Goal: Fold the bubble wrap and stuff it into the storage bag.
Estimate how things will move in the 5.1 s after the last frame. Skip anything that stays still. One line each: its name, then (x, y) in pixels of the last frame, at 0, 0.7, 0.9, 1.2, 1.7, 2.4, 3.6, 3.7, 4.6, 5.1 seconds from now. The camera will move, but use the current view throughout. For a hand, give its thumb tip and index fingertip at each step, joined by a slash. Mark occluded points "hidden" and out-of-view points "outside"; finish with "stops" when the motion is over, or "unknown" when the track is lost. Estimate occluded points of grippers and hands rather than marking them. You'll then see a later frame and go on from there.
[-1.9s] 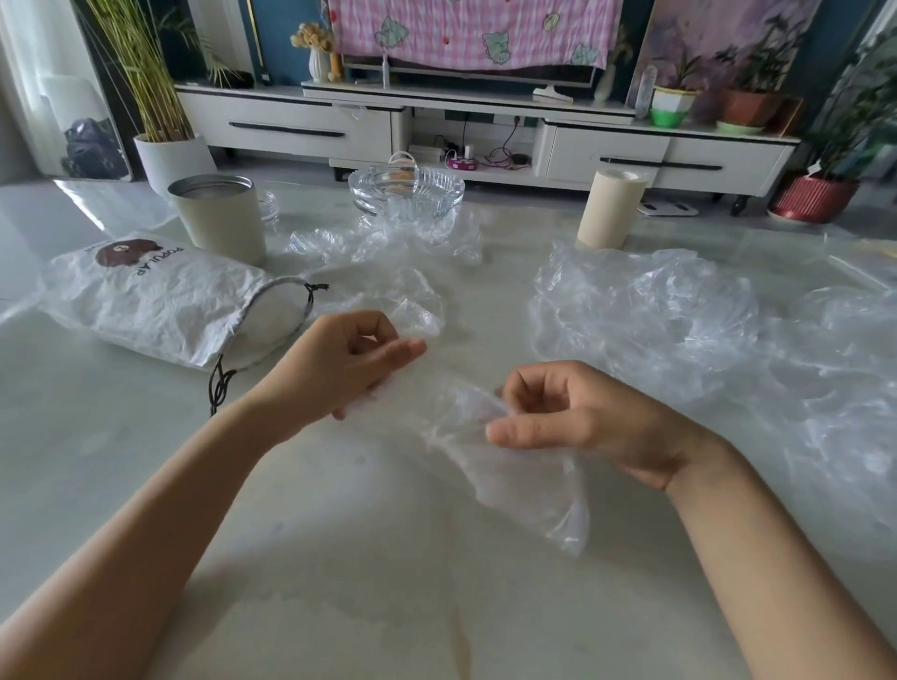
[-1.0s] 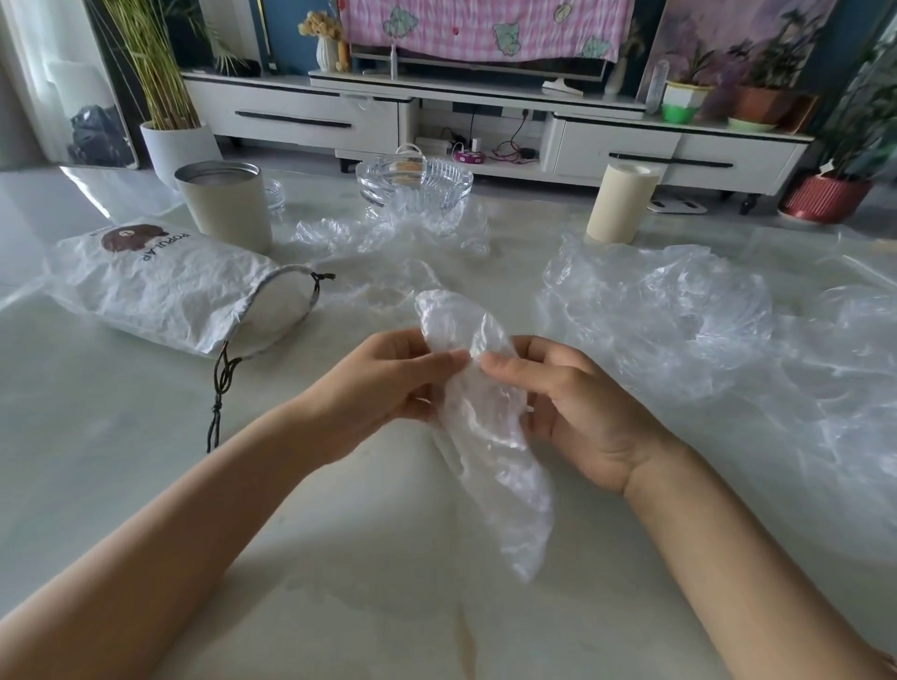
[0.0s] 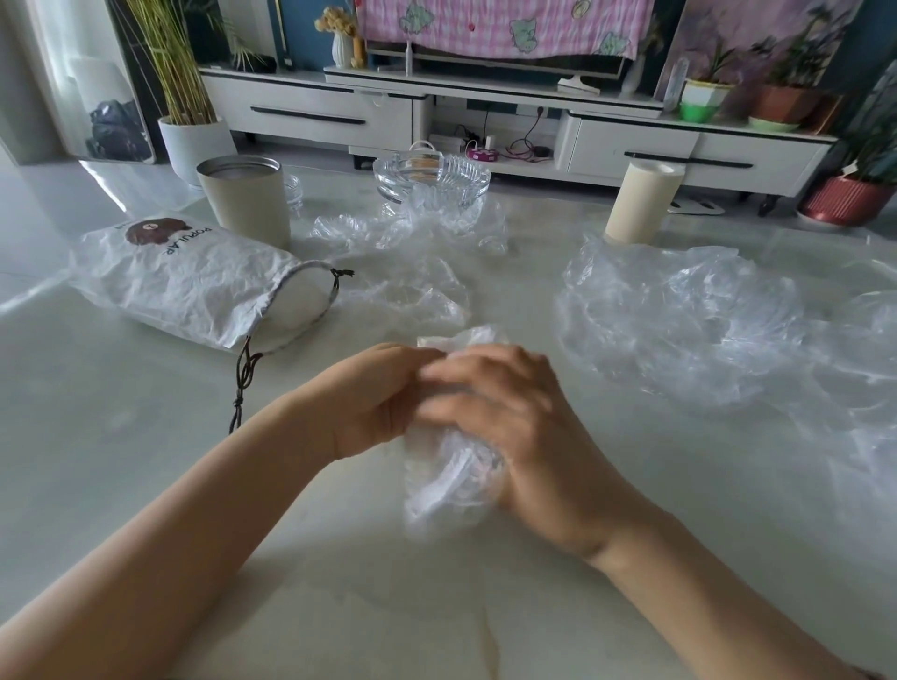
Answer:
white drawstring storage bag with bear print: (199, 280) (199, 280) (199, 280) (199, 280) (199, 280) (199, 280) (179, 276) (187, 274) (395, 318) (168, 295)
clear bubble wrap piece: (455, 449) (480, 378) (465, 357) (496, 378) (484, 390) (487, 394) (501, 369) (495, 369) hidden hidden
left hand: (457, 368)/(478, 380) (478, 334)/(462, 378) (446, 308)/(428, 356) (483, 328)/(473, 360) (453, 351)/(483, 364) (473, 330)/(473, 357) (248, 284)/(234, 232) (269, 274)/(264, 244) (482, 395)/(473, 338) (325, 289)/(277, 244)
right hand: (438, 431)/(414, 394) (464, 394)/(461, 409) (475, 384)/(494, 370) (475, 368)/(468, 353) (502, 393)/(488, 420) (468, 379)/(467, 373) (491, 370)/(533, 345) (485, 372)/(528, 337) (526, 362)/(517, 322) (480, 341)/(474, 316)

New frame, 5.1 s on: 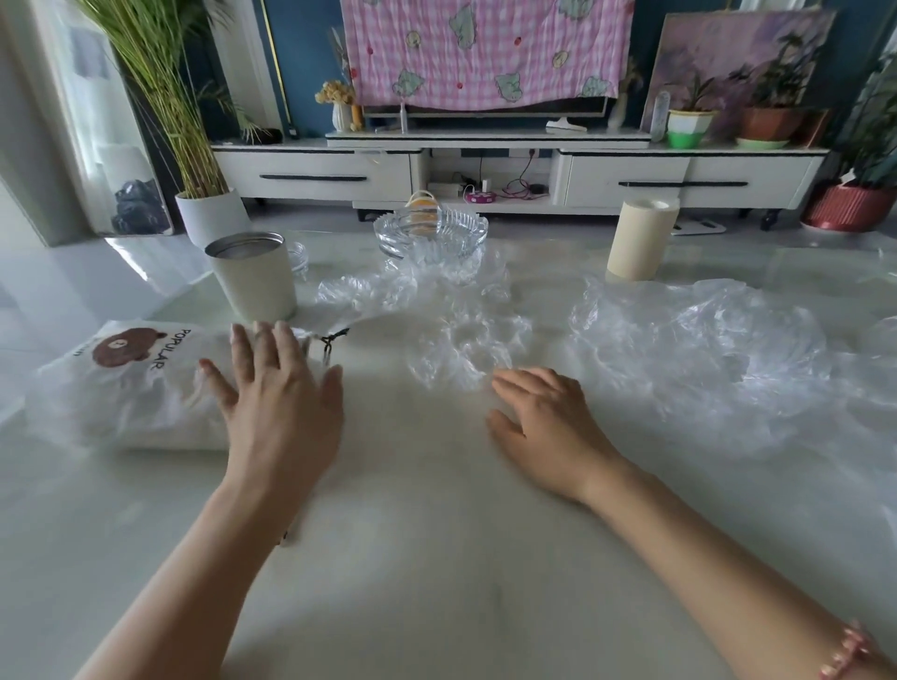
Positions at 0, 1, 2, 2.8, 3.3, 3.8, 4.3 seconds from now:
white drawstring storage bag with bear print: (171, 390) (190, 383) stops
clear bubble wrap piece: (469, 348) (482, 457) (547, 469) (497, 452) (497, 440) (516, 509) (513, 468)
left hand: (328, 359)/(280, 319) (414, 453)/(450, 385) (521, 479)/(513, 489) (465, 419)/(430, 424) (461, 411)/(423, 427) (490, 450)/(469, 463) (501, 405)/(497, 425)
right hand: (488, 401)/(480, 371) (523, 461)/(547, 400) (582, 530)/(542, 447) (533, 400)/(583, 424) (543, 393)/(582, 401) (499, 444)/(487, 416) (494, 424)/(505, 444)

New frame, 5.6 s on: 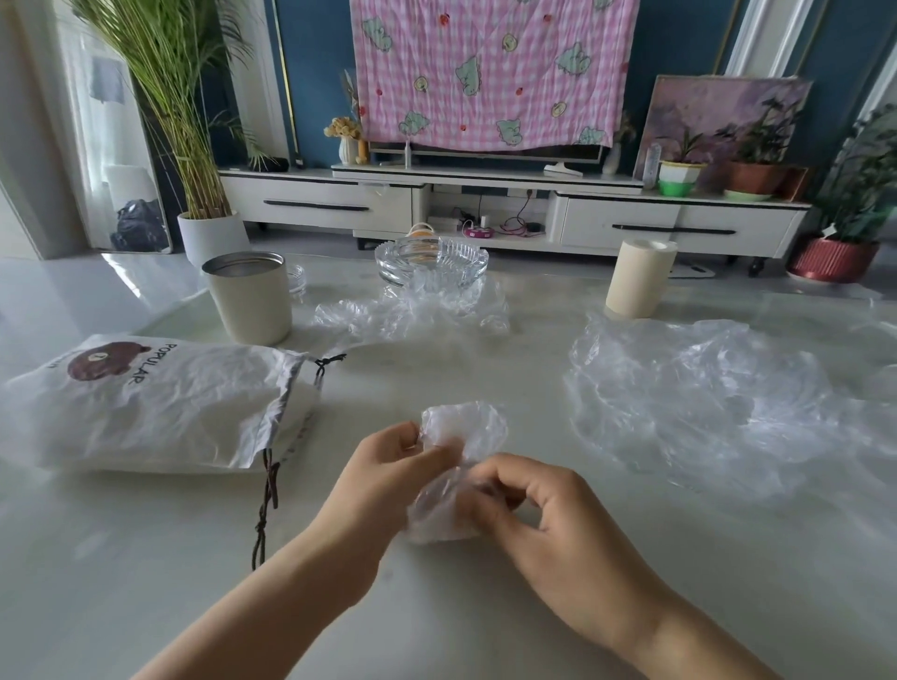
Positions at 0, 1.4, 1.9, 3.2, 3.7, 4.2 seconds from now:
white drawstring storage bag with bear print: (161, 404) (161, 404) (161, 404) (426, 420) (153, 419) (154, 405)
clear bubble wrap piece: (455, 470) (490, 490) (477, 506) hidden hidden hidden
clear bubble wrap piece: (450, 304) (450, 304) (450, 304) (450, 304) (450, 304) (445, 353)
left hand: (477, 444)/(463, 458) (479, 449)/(482, 480) (469, 431)/(480, 449) (530, 496)/(531, 415) (301, 389)/(265, 333) (362, 348)/(380, 344)
right hand: (442, 497)/(445, 513) (498, 490)/(485, 523) (459, 515)/(483, 512) (516, 436)/(534, 410) (408, 353)/(407, 327) (435, 390)/(420, 379)

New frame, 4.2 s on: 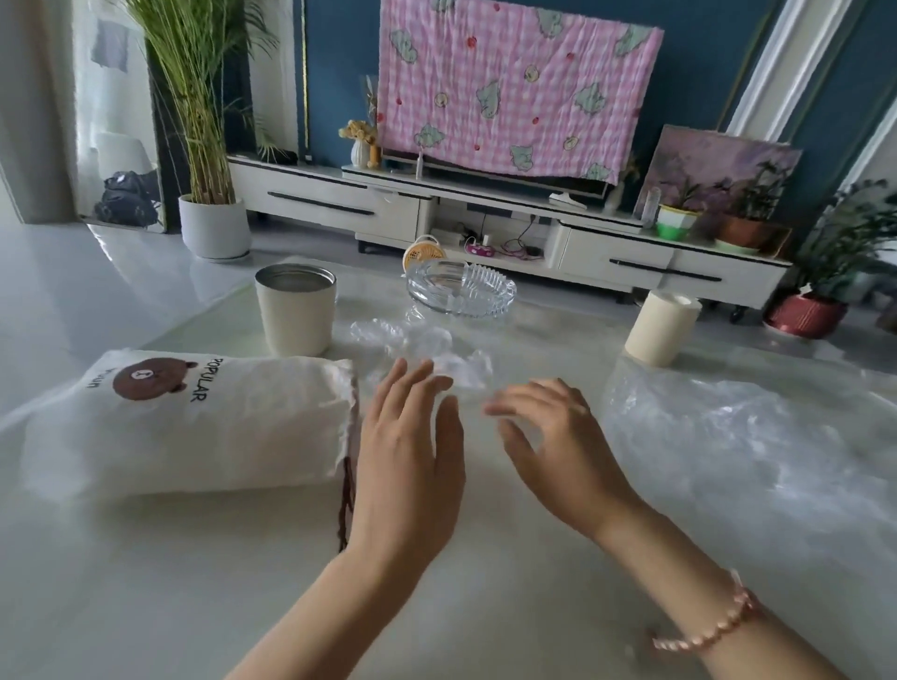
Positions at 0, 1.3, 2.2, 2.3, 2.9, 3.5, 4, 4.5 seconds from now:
clear bubble wrap piece: (498, 393) (506, 473) (523, 493) (523, 495) (541, 499) (525, 509) (609, 678) (560, 574)
left hand: (451, 394)/(455, 386) (548, 515)/(516, 443) (575, 583)/(529, 523) (562, 585)/(523, 543) (547, 553)/(532, 520) (484, 465)/(455, 470) (574, 496)/(539, 530) (550, 476)/(540, 500)
right hand: (502, 435)/(487, 422) (520, 477)/(506, 432) (567, 521)/(575, 526) (564, 517)/(570, 517) (595, 520)/(597, 533) (604, 478)/(612, 477) (580, 544)/(532, 513) (565, 503)/(547, 499)

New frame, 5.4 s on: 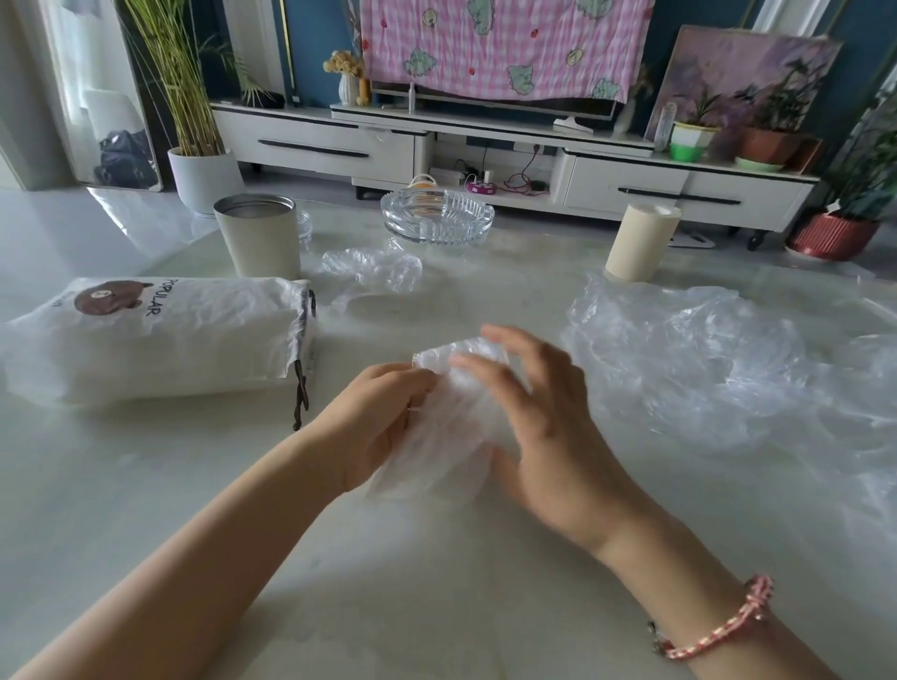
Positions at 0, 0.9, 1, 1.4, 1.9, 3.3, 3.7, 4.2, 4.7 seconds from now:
white drawstring storage bag with bear print: (165, 336) (165, 336) (165, 336) (165, 336) (165, 336) (263, 335) (433, 365) (401, 363) (202, 353)
clear bubble wrap piece: (448, 421) (477, 395) (487, 400) (482, 415) (474, 417) (488, 392) (505, 363) hidden hidden
left hand: (445, 385)/(459, 391) (467, 368)/(472, 382) (479, 372)/(482, 387) (452, 377)/(484, 398) (447, 378)/(448, 404) (355, 303)/(353, 283) (487, 355)/(527, 317) (515, 419)/(523, 400) (343, 332)/(329, 328)
right hand: (504, 427)/(462, 357) (464, 395)/(505, 372) (474, 393)/(486, 369) (499, 413)/(495, 425) (483, 390)/(475, 379) (475, 398)/(504, 372) (490, 379)/(497, 359) (498, 405)/(495, 361) (585, 381)/(583, 382)

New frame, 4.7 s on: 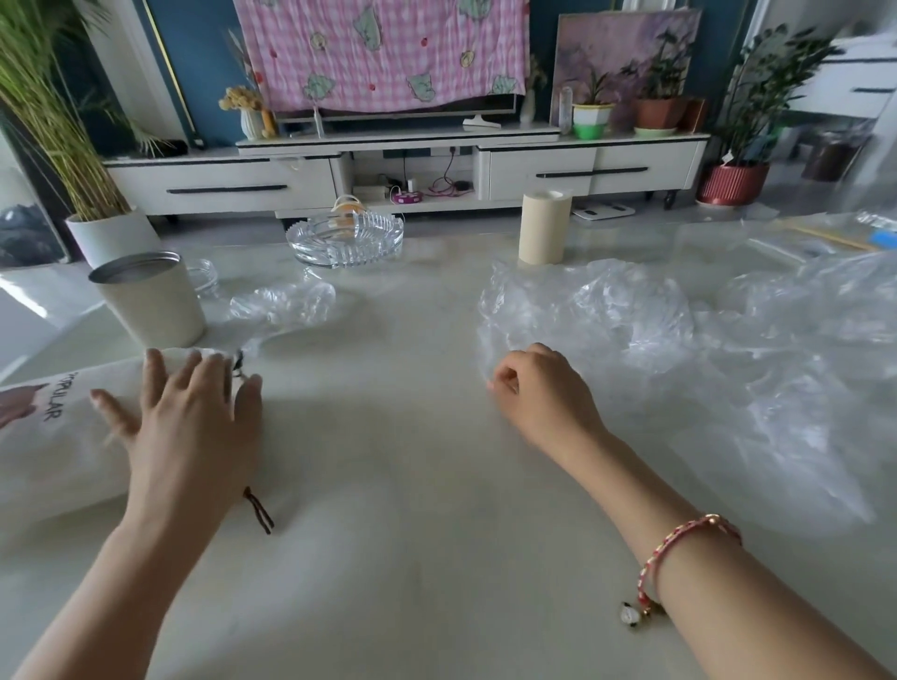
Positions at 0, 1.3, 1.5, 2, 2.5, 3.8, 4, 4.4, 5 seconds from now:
clear bubble wrap piece: (526, 344) (527, 348) (478, 389) (452, 542) (508, 525) (436, 526) (436, 513) (469, 508) outside
left hand: (241, 380)/(229, 378) (376, 403)/(376, 373) (402, 414)/(363, 320) (353, 515)/(360, 522) (425, 498)/(423, 511) (368, 532)/(348, 563) (357, 474)/(343, 485) (364, 478)/(332, 504) (190, 230)/(101, 188)
right hand: (499, 373)/(499, 374) (538, 325)/(537, 332) (441, 379)/(446, 387) (488, 617)/(457, 602) (562, 463)/(605, 503) (504, 487)/(520, 537) (502, 454)/(537, 503) (578, 475)/(583, 461) unknown

